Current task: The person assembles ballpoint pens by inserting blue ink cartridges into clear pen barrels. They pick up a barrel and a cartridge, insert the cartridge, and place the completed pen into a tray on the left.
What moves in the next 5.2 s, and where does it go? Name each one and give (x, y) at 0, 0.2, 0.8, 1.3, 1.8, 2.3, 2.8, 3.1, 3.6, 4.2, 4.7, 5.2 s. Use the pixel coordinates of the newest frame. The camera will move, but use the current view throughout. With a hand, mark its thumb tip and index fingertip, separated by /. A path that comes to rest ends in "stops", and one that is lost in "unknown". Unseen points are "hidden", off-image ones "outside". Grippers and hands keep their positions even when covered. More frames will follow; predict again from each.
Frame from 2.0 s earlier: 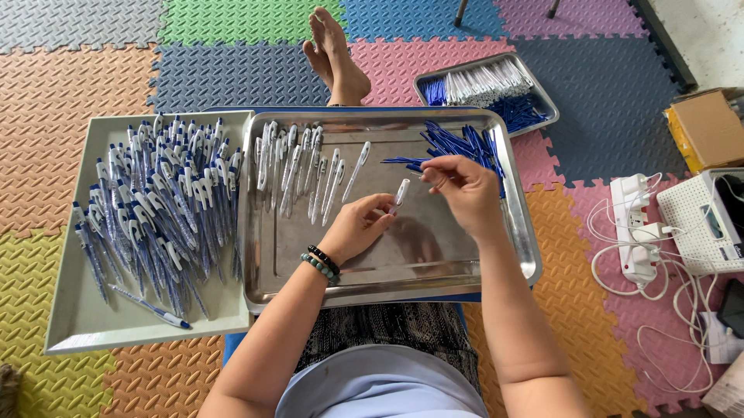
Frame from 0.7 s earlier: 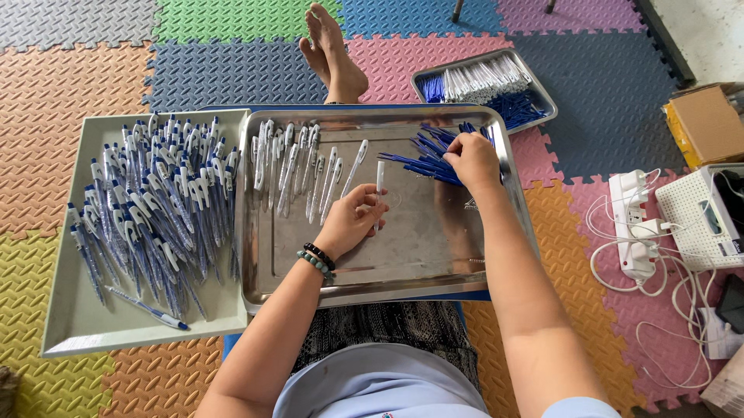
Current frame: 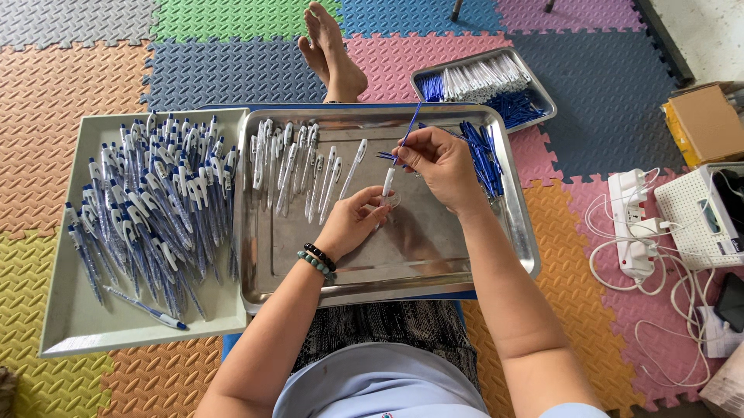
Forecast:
clear pen barrel with white clip: (385, 195) (385, 195) (379, 194) (377, 191) (365, 180) (359, 178) (380, 191) (382, 192) (384, 190) stops
short blue pen plunger: hidden hidden hidden hidden (383, 181) (378, 194) (411, 149) (404, 150) (400, 157) (402, 154) (398, 155) (397, 159)
left hand: (385, 208)/(388, 191) (385, 210)/(388, 192) (382, 205)/(386, 185) (380, 204)/(383, 185) (375, 191)/(376, 178) (368, 187)/(366, 175) (380, 200)/(382, 185) stops
right hand: (398, 149)/(403, 145) (402, 145)/(407, 141) (424, 152)/(425, 149) (406, 168)/(409, 164) (389, 170)/(394, 162) (386, 206)/(387, 192) (408, 140)/(416, 129) (401, 143)/(412, 133) (400, 145)/(409, 137) (404, 141)/(409, 134) (402, 146)/(401, 147) (395, 152)/(398, 155)

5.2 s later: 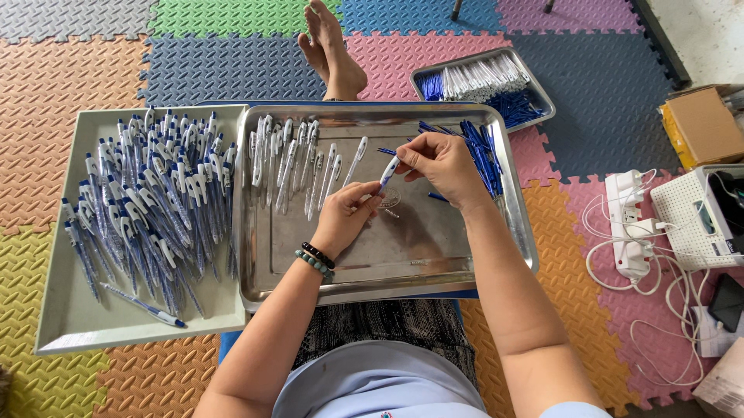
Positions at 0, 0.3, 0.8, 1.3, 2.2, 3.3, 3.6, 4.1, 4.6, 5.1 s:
clear pen barrel with white clip: (381, 183) (382, 185) (380, 180) (286, 143) hidden hidden hidden hidden hidden hidden
clear pen barrel with white clip: (355, 165) (355, 165) (355, 165) (355, 165) (355, 165) (386, 186) (387, 187) (383, 188) (386, 187) (380, 182)
left hand: (379, 200)/(381, 185) (379, 201)/(382, 186) (378, 198)/(379, 182) (291, 166)/(284, 150) (317, 164)/(317, 160) (380, 200)/(385, 185) (379, 200)/(384, 184) stops
right hand: (396, 150)/(399, 153) (396, 152)/(402, 155) (400, 149)/(402, 149) (376, 235)/(379, 223) (380, 225)/(380, 220) (407, 149)/(414, 146) (407, 151)/(412, 149) (397, 160)/(403, 160) (401, 160)/(405, 159) (424, 152)/(428, 149)

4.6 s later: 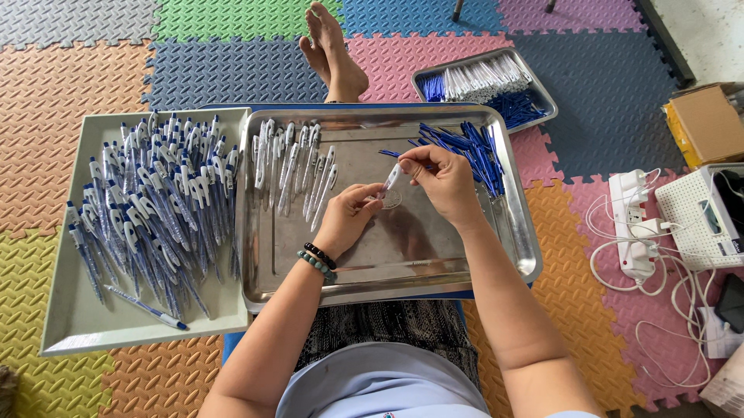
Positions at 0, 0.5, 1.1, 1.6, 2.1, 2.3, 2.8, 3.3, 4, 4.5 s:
clear pen barrel with white clip: (386, 188) (380, 183) (373, 180) (377, 182) (381, 186) (383, 189) (385, 193) (384, 189) (379, 184) (387, 193)
blue ink cartridge: hidden hidden (426, 171) (437, 142) (433, 131) (437, 131) (418, 139) hidden hidden hidden
right hand: (401, 162)/(404, 161) (424, 153)/(428, 150) (419, 159)/(413, 148) (423, 143)/(420, 140) (427, 137)/(458, 95) (437, 128)/(469, 91) (417, 138)/(438, 107) (410, 145)/(407, 132) (438, 205)/(440, 200) (425, 140)/(436, 128)

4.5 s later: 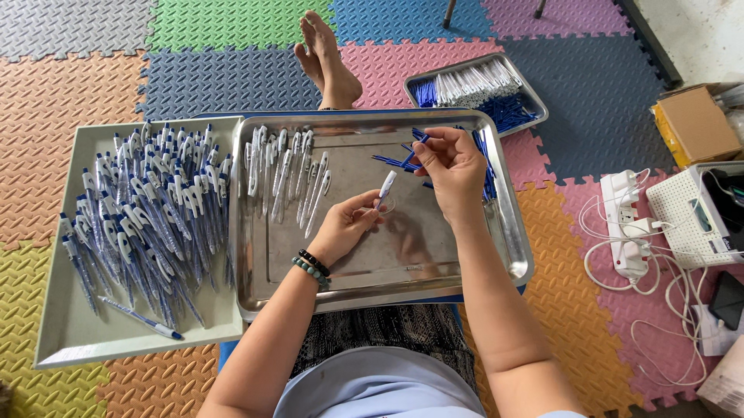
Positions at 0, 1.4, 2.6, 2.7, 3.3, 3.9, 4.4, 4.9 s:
clear pen barrel with white clip: (380, 197) (383, 196) (382, 190) (381, 190) (225, 176) hidden hidden hidden
clear pen barrel with white clip: (317, 203) (317, 203) (317, 203) (317, 203) (317, 203) (317, 203) (323, 187) (382, 203)
short blue pen plunger: (414, 152) (397, 159) (393, 163) (393, 162) hidden hidden hidden hidden
left hand: (376, 213)/(382, 192) (379, 213)/(384, 190) (376, 211)/(381, 191) (375, 211)/(380, 191) (239, 194)/(227, 167) (241, 190)/(235, 180) (324, 207)/(315, 202) (387, 203)/(383, 191)
right hand: (416, 145)/(427, 133) (390, 164)/(399, 154) (394, 156)/(396, 157) (394, 157)/(396, 156) (434, 174)/(434, 170) (411, 270)/(413, 260) (419, 250)/(420, 245) (421, 187)/(422, 183)

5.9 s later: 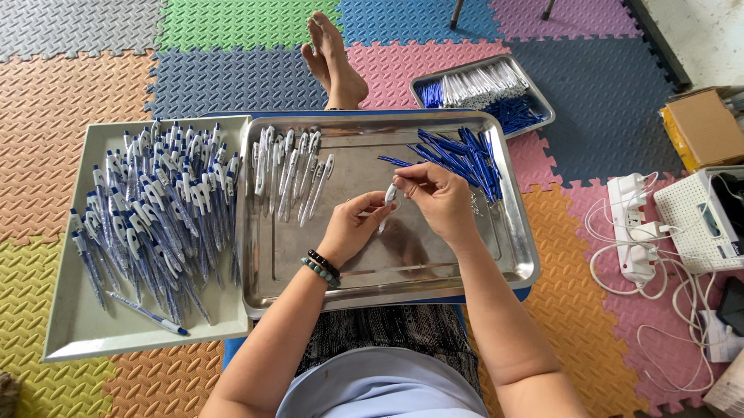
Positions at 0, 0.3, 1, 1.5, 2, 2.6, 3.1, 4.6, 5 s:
clear pen barrel with white clip: (386, 208) (384, 206) (368, 195) (374, 199) (376, 200) stops
blue ink cartridge: hidden hidden hidden (418, 140) (398, 145) hidden hidden hidden hidden
short blue pen plunger: (434, 187) (434, 187) (434, 187) (434, 187) (434, 187) (434, 187) (407, 162) (390, 160) (392, 154)
left hand: (390, 207)/(391, 196) (387, 206)/(389, 195) (370, 195)/(368, 183) (377, 200)/(373, 188) (380, 201)/(378, 189) (378, 200)/(377, 187) (381, 203)/(380, 191) (386, 207)/(390, 193) (384, 206)/(382, 191)
right hand: (396, 179)/(399, 173) (408, 168)/(407, 163) (413, 172)/(414, 169) (416, 140)/(426, 125) (394, 150)/(402, 132) (423, 180)/(419, 176) (407, 164)/(416, 137) (394, 163)/(394, 146) (392, 159)/(402, 146)

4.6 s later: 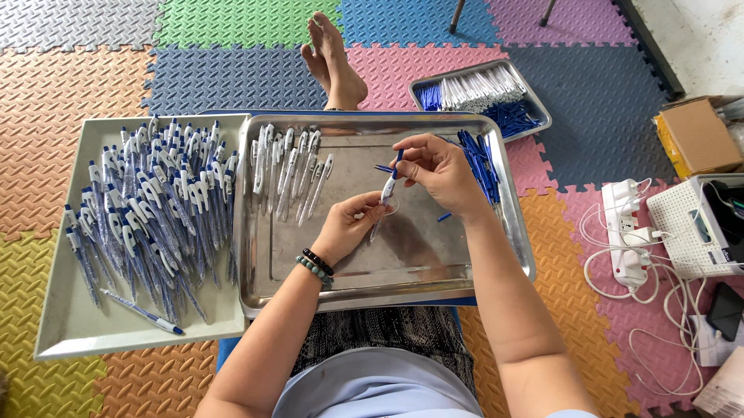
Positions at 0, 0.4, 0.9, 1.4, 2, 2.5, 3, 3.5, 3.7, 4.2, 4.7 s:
clear pen barrel with white clip: (381, 208) (381, 203) (380, 204) (378, 202) (376, 203) (376, 202) (282, 180) (165, 206) hidden hidden hidden
left hand: (386, 207)/(389, 194) (383, 206)/(381, 191) (383, 205)/(386, 191) (380, 203)/(382, 190) (379, 204)/(383, 191) (379, 204)/(381, 190) (281, 182)/(276, 162) (175, 209)/(156, 197) (220, 183)/(210, 171) (328, 203)/(317, 191) (315, 199)/(313, 196)
right hand: (395, 163)/(395, 147) (392, 160)/(403, 147) (391, 164)/(392, 148) (394, 158)/(390, 156) (388, 167)/(388, 170) (388, 166)/(389, 171) (411, 169)/(408, 163) (437, 174)/(436, 171) (438, 179)/(438, 174) (468, 254)/(468, 243) (451, 244)/(453, 240)

